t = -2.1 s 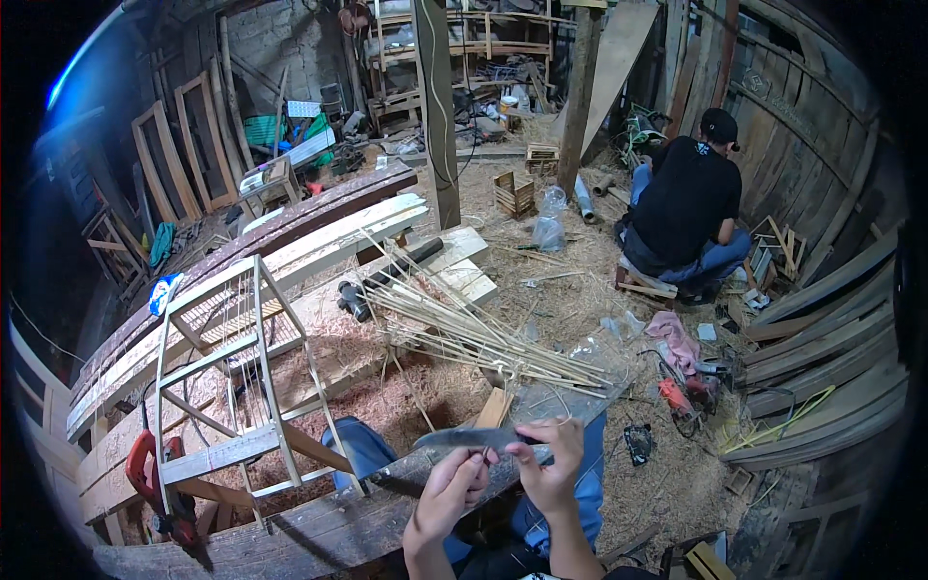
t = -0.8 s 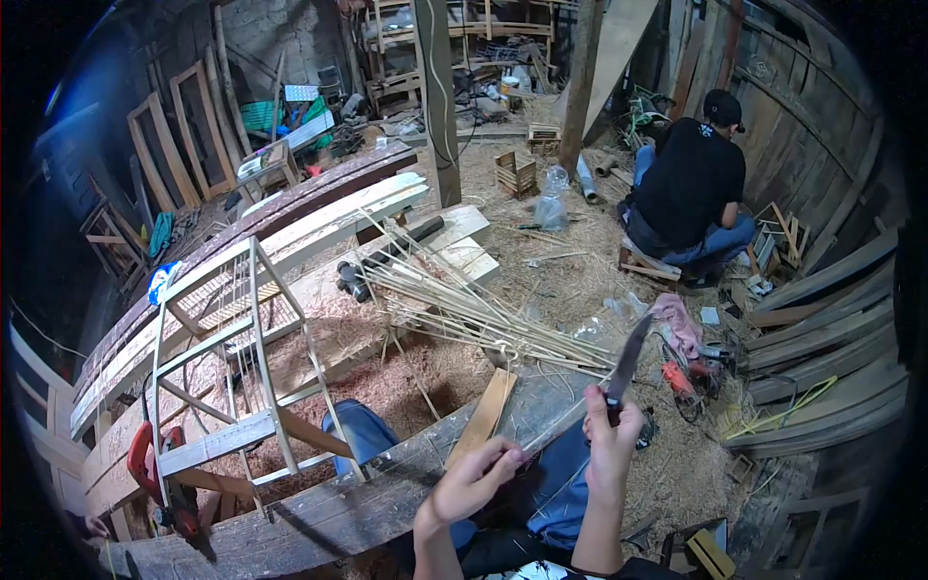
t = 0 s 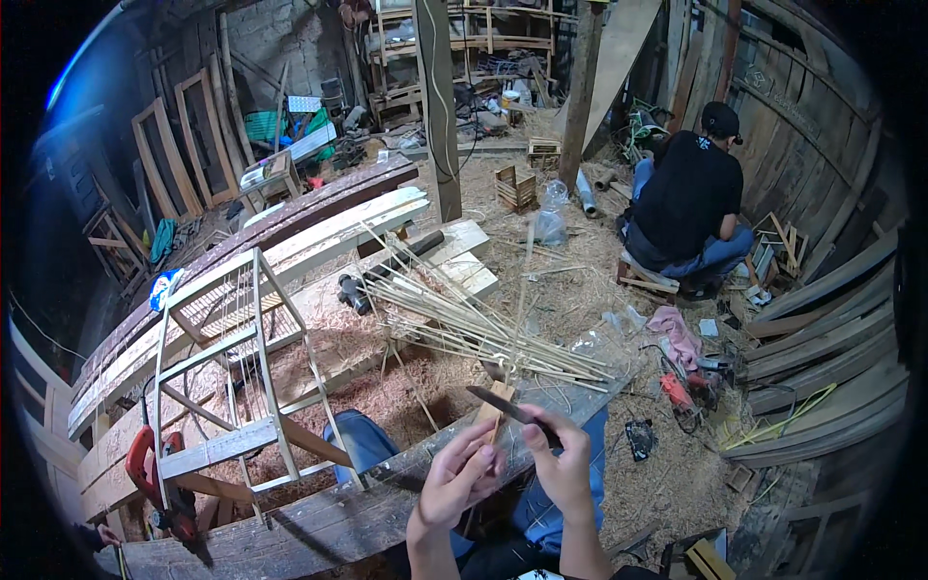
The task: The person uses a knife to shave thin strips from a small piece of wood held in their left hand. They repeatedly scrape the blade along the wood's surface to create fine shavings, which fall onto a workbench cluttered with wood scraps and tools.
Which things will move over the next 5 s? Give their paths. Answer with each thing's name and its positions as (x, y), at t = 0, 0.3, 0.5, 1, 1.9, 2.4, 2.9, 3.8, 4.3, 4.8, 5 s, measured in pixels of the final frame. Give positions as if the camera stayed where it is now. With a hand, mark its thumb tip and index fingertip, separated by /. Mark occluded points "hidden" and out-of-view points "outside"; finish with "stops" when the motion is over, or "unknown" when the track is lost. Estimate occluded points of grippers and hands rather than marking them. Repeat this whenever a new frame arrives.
knife with dark handle: (513, 412) (528, 432) (612, 399) (542, 436) (488, 459) (575, 393) (485, 449) (578, 393) (504, 425) (473, 441) (474, 436)
thin bamboo stick: (519, 331) (549, 370) (616, 361) (559, 342) (586, 306) (571, 351) (531, 324) (571, 319) (532, 326) (519, 337) (533, 357)
left hand: (488, 447)/(496, 423) (509, 453)/(520, 430) (517, 464)/(529, 455) (507, 445)/(519, 442) (506, 457)/(511, 446) (493, 469)/(498, 464) (491, 451)/(498, 441) (493, 463)/(503, 464) (482, 451)/(493, 443) (470, 446)/(477, 436) (475, 447)/(484, 441)
right hand: (517, 431)/(524, 412) (515, 441)/(524, 429) (569, 408)/(570, 414) (517, 435)/(521, 428) (503, 469)/(508, 433) (585, 411)/(588, 388) (498, 458)/(510, 421) (589, 404)/(589, 391) (519, 434)/(532, 410) (489, 451)/(500, 422) (493, 447)/(505, 419)

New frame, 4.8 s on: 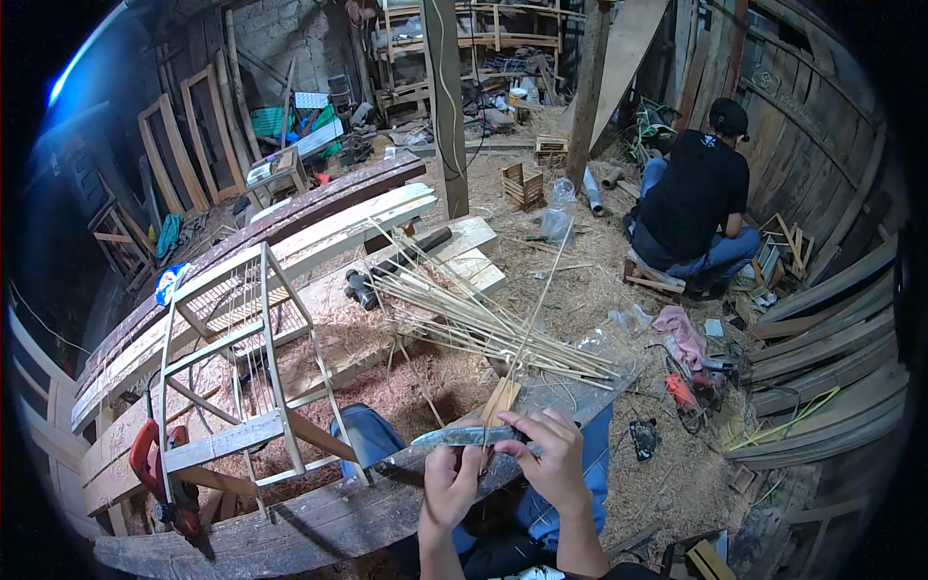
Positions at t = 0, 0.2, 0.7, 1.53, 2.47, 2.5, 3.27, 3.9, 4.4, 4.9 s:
knife with dark handle: (478, 436) (480, 432) (503, 419) (512, 408) (513, 409) (518, 403) (539, 427) (570, 388) (599, 389) (491, 435)
thin bamboo stick: (526, 333) (540, 354) (535, 383) (512, 426) (507, 436) (510, 436) (510, 409) (549, 398) (581, 368) (532, 299)
left hand: (475, 442)/(482, 432) (481, 443)/(489, 437) (488, 445)/(490, 442) (498, 443)/(502, 434) (493, 440)/(495, 436) (494, 441)/(496, 438) (494, 442)/(499, 438) (508, 447)/(511, 447) (512, 454)/(519, 450) (491, 442)/(495, 435)
right hand: (495, 447)/(505, 418) (499, 443)/(511, 415) (521, 432)/(538, 405) (529, 421)/(546, 396) (536, 418)/(546, 396) (543, 413)/(553, 393) (517, 428)/(521, 418) (544, 415)/(544, 415) (556, 409)/(550, 411) (501, 450)/(509, 420)

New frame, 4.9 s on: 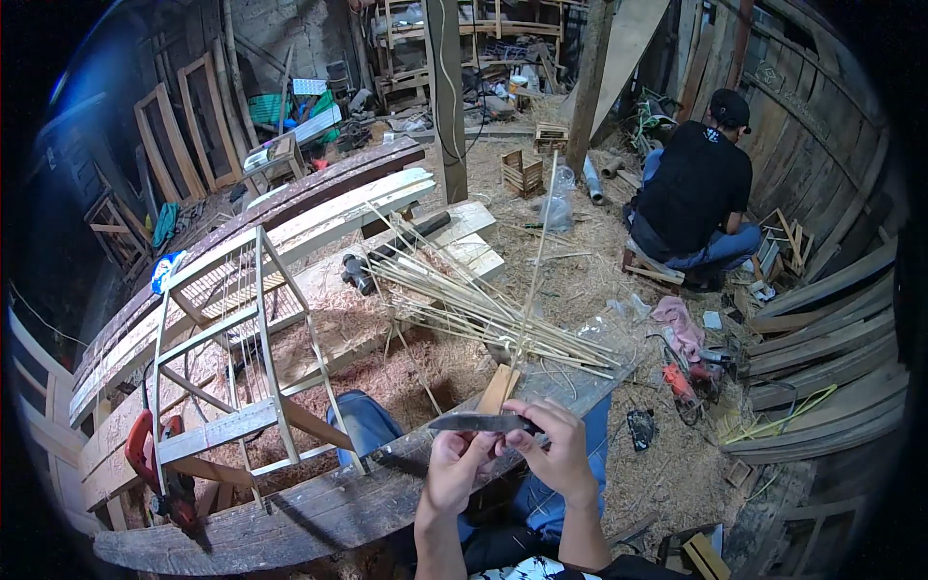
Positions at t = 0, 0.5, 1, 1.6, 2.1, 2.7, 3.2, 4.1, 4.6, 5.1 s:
knife with dark handle: (490, 423) (487, 444) (494, 445) (558, 389) (507, 416) (521, 402) (560, 380) (469, 427) (478, 441) (492, 435)
thin bamboo stick: (534, 284) (570, 293) (578, 305) (531, 299) (517, 321) (561, 347) (531, 398) (555, 327) (575, 339) (573, 335)
left hand: (490, 431)/(495, 423) (496, 442)/(497, 432) (507, 447)/(505, 437) (480, 432)/(486, 426) (474, 424)/(478, 419) (479, 434)/(479, 429) (486, 446)/(487, 432) (480, 431)/(488, 427) (493, 439)/(495, 429) (489, 445)/(492, 438)
right hand: (501, 439)/(509, 408) (497, 456)/(511, 424) (511, 453)/(521, 419) (568, 402)/(579, 386) (521, 428)/(534, 403) (531, 415)/(551, 390) (568, 398)/(587, 380) (487, 443)/(493, 416) (496, 452)/(504, 423) (526, 426)/(538, 400)

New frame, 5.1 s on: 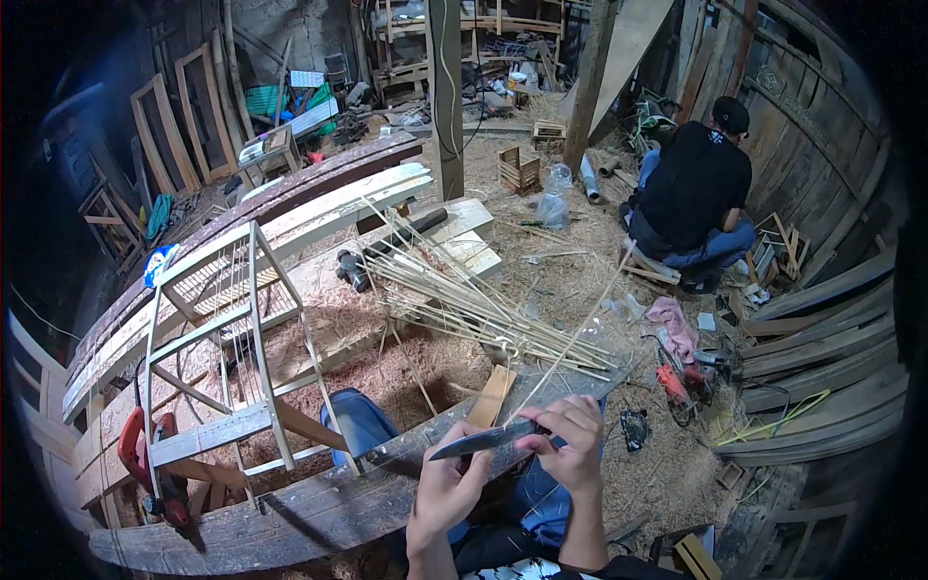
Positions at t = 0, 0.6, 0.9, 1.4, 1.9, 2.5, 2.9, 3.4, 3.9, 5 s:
knife with dark handle: (490, 438) (529, 392) (542, 392) (491, 420) (509, 412) (486, 433) (575, 377) (527, 401) (515, 398) (579, 378)
thin bamboo stick: (574, 338) (512, 302) (481, 331) (533, 365) (539, 381) (518, 411) (506, 423) (472, 402) (458, 399) (512, 412)
left hand: (488, 448)/(490, 441) (452, 427)/(457, 419) (451, 428)/(453, 416) (482, 432)/(485, 430) (503, 441)/(503, 426) (498, 448)/(499, 441) (480, 462)/(482, 455) (466, 428)/(471, 416) (454, 424)/(458, 415) (484, 451)/(492, 430)
right hand: (525, 429)/(537, 403) (541, 407)/(550, 388) (549, 409)/(560, 389) (513, 431)/(527, 407) (525, 426)/(541, 401) (505, 447)/(512, 418) (592, 389)/(596, 373) (543, 412)/(541, 396) (531, 411)/(538, 397) (582, 394)/(595, 377)

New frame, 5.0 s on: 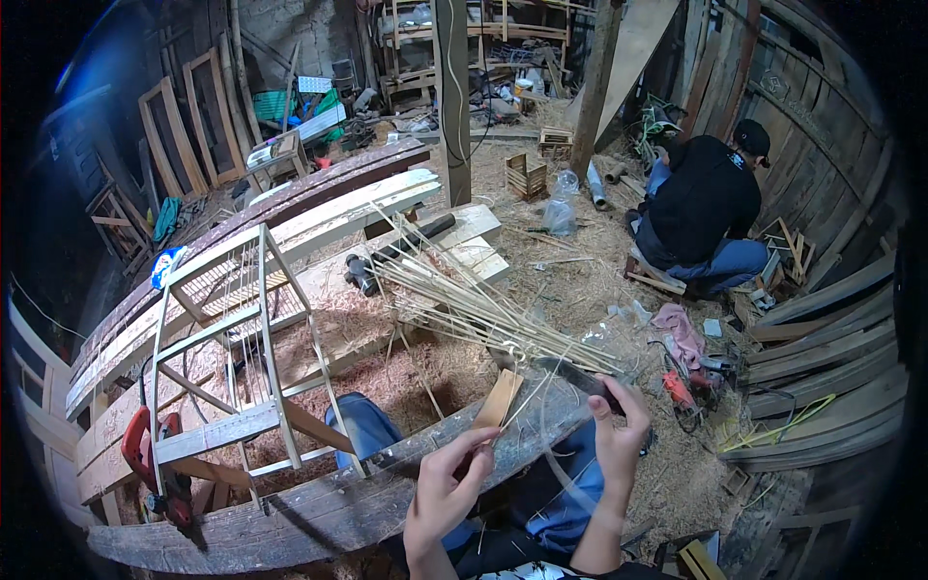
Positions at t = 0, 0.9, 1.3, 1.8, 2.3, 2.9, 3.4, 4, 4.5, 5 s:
knife with dark handle: (583, 381) (590, 362) (534, 378) (460, 426) (473, 434) (572, 371) (457, 428) (590, 359) (486, 411) (458, 447)
thin bamboo stick: (516, 415) (446, 414) (475, 399) (506, 383) (513, 391) (471, 400) (502, 388) (471, 415) (477, 404) (508, 403)
left hand: (489, 454)/(497, 433) (427, 459)/(435, 442) (466, 424)/(470, 413) (480, 432)/(486, 418) (489, 442)/(492, 428) (455, 431)/(465, 423) (476, 438)/(482, 437) (445, 455)/(448, 450) (465, 428)/(475, 431) (485, 445)/(493, 439)
right hand: (586, 397)/(599, 380) (594, 382)/(604, 371) (540, 406)/(549, 391) (496, 442)/(492, 424) (507, 440)/(508, 427) (587, 397)/(593, 391) (498, 442)/(498, 431) (599, 387)/(599, 383) (513, 430)/(520, 418) (492, 459)/(495, 441)

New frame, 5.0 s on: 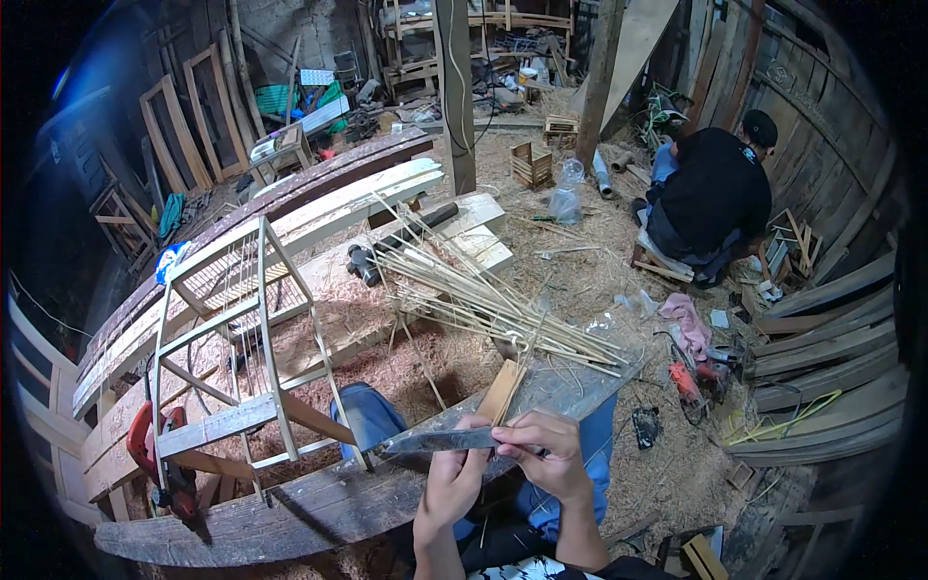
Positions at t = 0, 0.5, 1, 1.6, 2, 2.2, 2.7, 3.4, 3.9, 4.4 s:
knife with dark handle: (458, 439) (626, 344) (474, 428) (551, 385) (468, 434) (470, 437) (605, 384) (506, 412) (612, 363) (466, 432)
thin bamboo stick: (509, 394) (489, 427) (509, 393) (513, 407) (513, 393) (513, 393) (470, 393) (521, 387) (461, 411) (505, 403)
left hand: (486, 438)/(495, 431) (455, 451)/(465, 456) (491, 428)/(497, 412) (486, 443)/(495, 429) (483, 436)/(491, 419) (483, 438)/(490, 418) (460, 427)/(467, 408) (502, 423)/(507, 418) (449, 427)/(455, 419) (487, 430)/(490, 417)
right hand: (492, 452)/(496, 433) (624, 378)/(625, 377) (500, 435)/(515, 421) (561, 401)/(578, 397) (491, 444)/(509, 429) (489, 446)/(507, 429) (606, 395)/(613, 395) (522, 416)/(548, 407) (610, 380)/(622, 383) (482, 441)/(514, 424)

